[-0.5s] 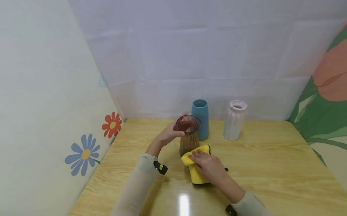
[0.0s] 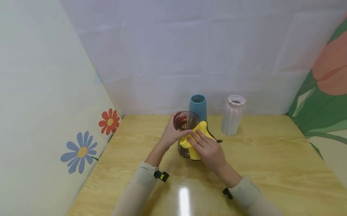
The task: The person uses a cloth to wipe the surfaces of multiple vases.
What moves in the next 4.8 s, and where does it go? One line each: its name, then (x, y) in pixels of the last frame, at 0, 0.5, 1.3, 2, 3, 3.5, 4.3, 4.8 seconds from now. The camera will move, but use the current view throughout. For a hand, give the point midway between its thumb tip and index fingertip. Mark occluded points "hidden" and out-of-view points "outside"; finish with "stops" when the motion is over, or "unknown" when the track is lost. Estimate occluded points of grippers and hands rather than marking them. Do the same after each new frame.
yellow cleaning cloth: (196, 141) (193, 144) (194, 153) (198, 161) (193, 143) (194, 148) (196, 156) (200, 155)
right hand: (186, 141) (183, 142) (182, 151) (186, 154) (184, 141) (184, 146) (183, 151) (190, 149)

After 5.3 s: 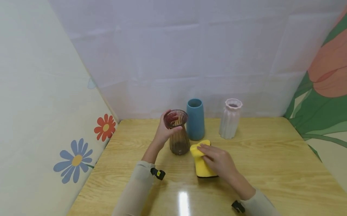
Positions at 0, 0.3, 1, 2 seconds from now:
ribbed purple glass vase: (178, 132) (177, 131) (175, 128) (169, 121)
yellow cleaning cloth: (203, 158) (207, 156) (215, 153) (223, 148)
left hand: (169, 117) (168, 116) (165, 113) (159, 107)
right hand: (194, 152) (199, 150) (209, 146) (218, 141)

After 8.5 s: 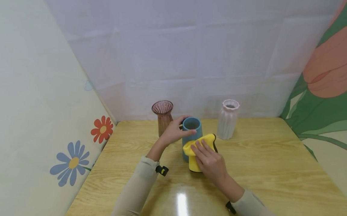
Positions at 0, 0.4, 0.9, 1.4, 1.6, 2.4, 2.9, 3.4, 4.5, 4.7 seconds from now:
yellow cleaning cloth: (198, 152) (199, 157) (200, 163) (202, 169) (202, 170) (207, 148) (203, 145) (200, 148) (201, 162) (201, 163)
right hand: (188, 150) (188, 154) (189, 158) (189, 162) (189, 163) (199, 144) (193, 142) (190, 144) (190, 157) (190, 158)

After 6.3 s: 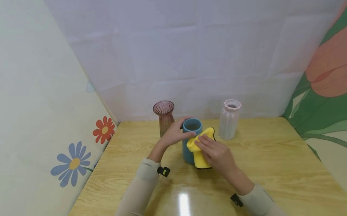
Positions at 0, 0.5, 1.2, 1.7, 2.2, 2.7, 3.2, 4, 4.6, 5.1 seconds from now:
yellow cleaning cloth: (201, 148) (201, 153) (203, 162) (203, 166) (206, 153) (203, 147) (200, 155) (202, 164) (203, 169) (208, 149)
right hand: (193, 144) (191, 149) (192, 158) (191, 161) (197, 147) (195, 144) (191, 151) (190, 159) (191, 162) (199, 144)

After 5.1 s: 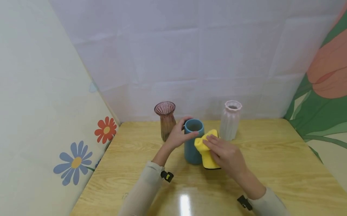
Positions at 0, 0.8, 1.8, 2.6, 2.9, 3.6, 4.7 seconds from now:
yellow cleaning cloth: (208, 149) (201, 153) (203, 167) (206, 147) (201, 148) (200, 158) (205, 161)
right hand: (200, 145) (192, 149) (191, 162) (197, 143) (192, 145) (189, 156) (196, 153)

